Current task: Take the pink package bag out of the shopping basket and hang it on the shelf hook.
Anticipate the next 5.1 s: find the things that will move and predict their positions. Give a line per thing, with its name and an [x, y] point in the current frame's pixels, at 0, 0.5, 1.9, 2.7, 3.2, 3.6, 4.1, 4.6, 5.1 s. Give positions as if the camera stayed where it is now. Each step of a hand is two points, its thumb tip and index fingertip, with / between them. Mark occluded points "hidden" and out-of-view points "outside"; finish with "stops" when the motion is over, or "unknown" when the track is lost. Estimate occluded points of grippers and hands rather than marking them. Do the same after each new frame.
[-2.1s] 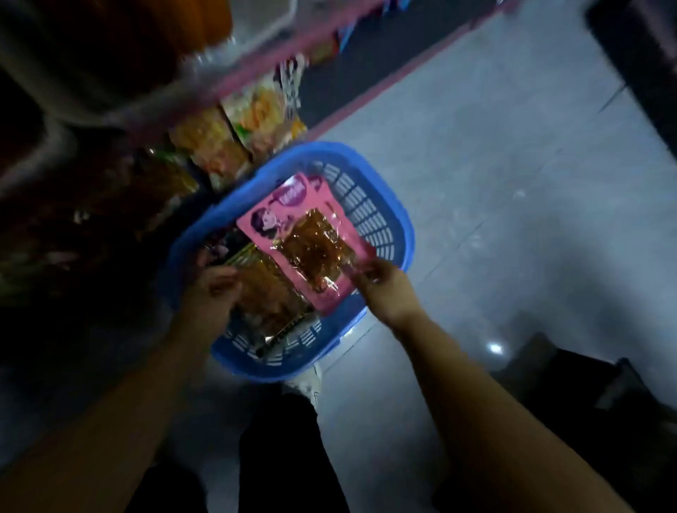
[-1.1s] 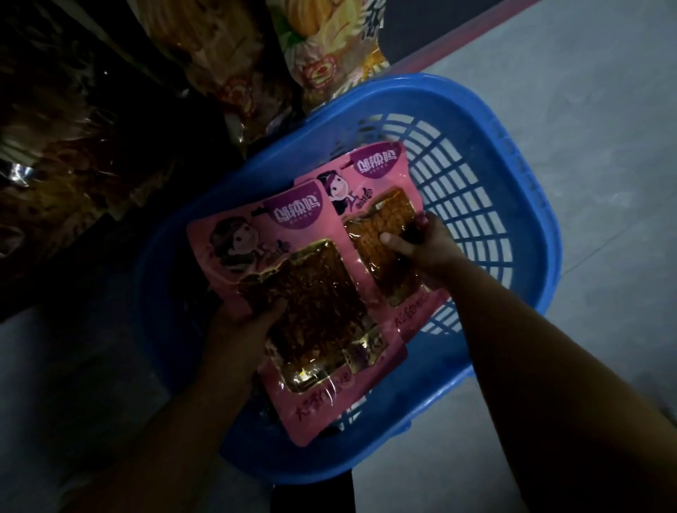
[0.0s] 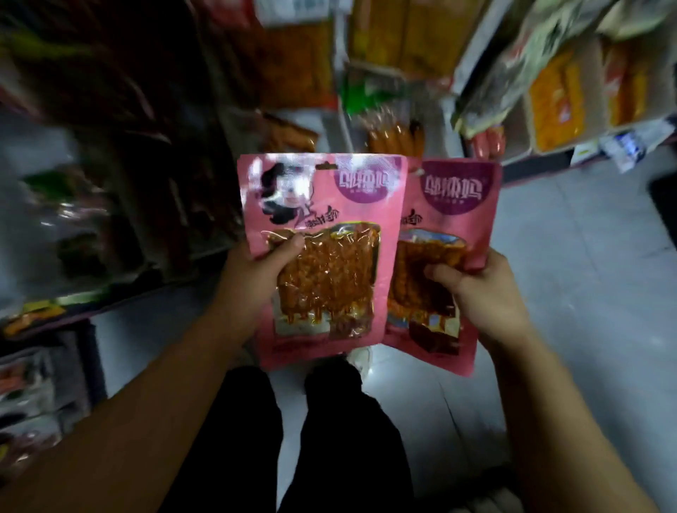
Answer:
right hand: [427, 271]/[429, 263] outside unknown

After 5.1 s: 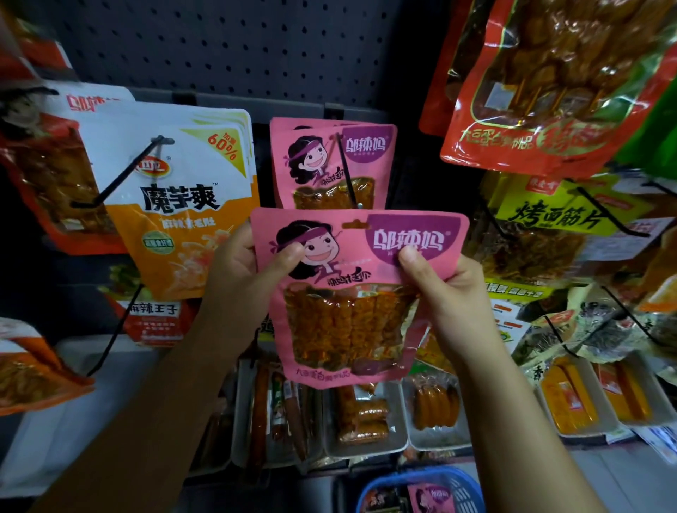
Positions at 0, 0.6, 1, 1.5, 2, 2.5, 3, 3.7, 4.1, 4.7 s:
pink snack bag: [353, 298] [350, 309] [344, 246] [334, 205] [331, 206] [326, 201] stops
pink snack bag: [432, 500] [432, 500] [432, 500] [432, 500] [432, 500] [432, 500] [432, 500] outside outside outside
left hand: [304, 243]/[306, 221] [306, 239]/[309, 220] [307, 192]/[310, 176] [298, 150]/[289, 143] [297, 218]/[272, 180] [336, 396]/[343, 388] outside outside outside outside
right hand: [403, 249]/[387, 249] [400, 239]/[388, 239] [393, 215]/[386, 217] [374, 168]/[375, 171] [375, 212]/[387, 212] [423, 421]/[419, 421] outside outside outside outside

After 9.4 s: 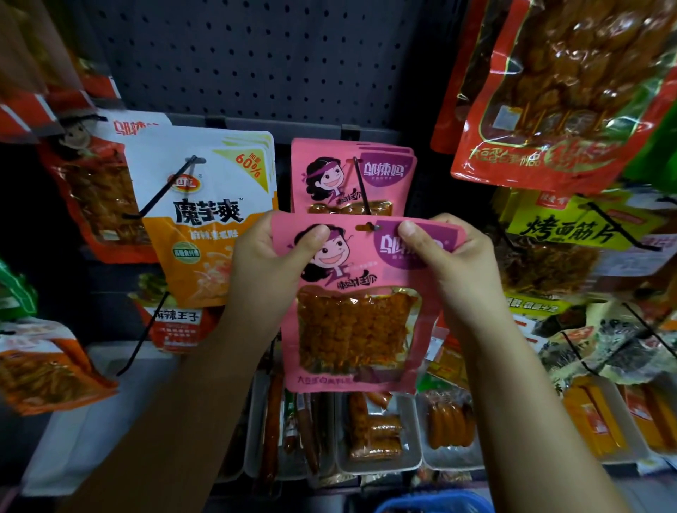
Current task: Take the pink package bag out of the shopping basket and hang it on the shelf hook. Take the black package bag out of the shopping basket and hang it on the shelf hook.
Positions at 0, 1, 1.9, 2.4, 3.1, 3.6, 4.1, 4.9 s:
pink snack bag: [358, 307] [348, 220] [353, 220] [353, 223] [352, 266] stops
left hand: [325, 227]/[320, 221] [313, 186]/[302, 178] [304, 250]/[295, 228] [310, 281]/[297, 248] [345, 397]/[352, 389] outside outside outside
right hand: [399, 225]/[410, 240] [386, 195]/[389, 192] [389, 237]/[388, 226] [386, 260]/[386, 252] [433, 415]/[428, 406] outside outside outside

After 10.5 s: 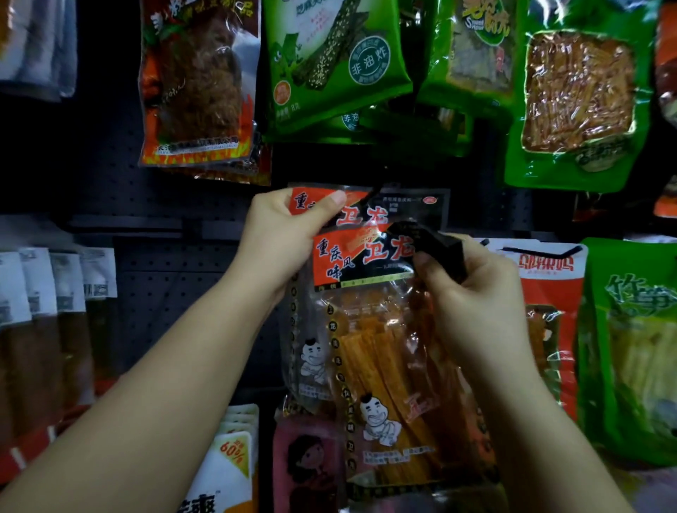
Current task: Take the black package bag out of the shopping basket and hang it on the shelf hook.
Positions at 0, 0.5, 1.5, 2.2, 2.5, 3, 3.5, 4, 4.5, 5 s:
black and red snack bag: [323, 286] [333, 287] [296, 304] [272, 336] [272, 336] [272, 336] [272, 336] hidden hidden hidden
black and red snack bag: [400, 360] [403, 374] [369, 359] [365, 340] [373, 321] [365, 323] [357, 299] [337, 296] [328, 296] [304, 386]
left hand: [342, 192]/[339, 199] [322, 226]/[317, 221] [297, 219]/[303, 226] [340, 207]/[337, 216] [344, 163]/[338, 177] [335, 173]/[335, 185] [319, 251]/[313, 247] [303, 258]/[295, 255] [280, 302]/[279, 295] outside
right hand: [417, 249]/[406, 257] [411, 287]/[404, 292] [399, 273]/[396, 274] [424, 213]/[413, 221] [432, 176]/[420, 193] [416, 184]/[406, 196] [389, 285]/[387, 285] [364, 277]/[367, 283] [360, 307]/[376, 300] outside

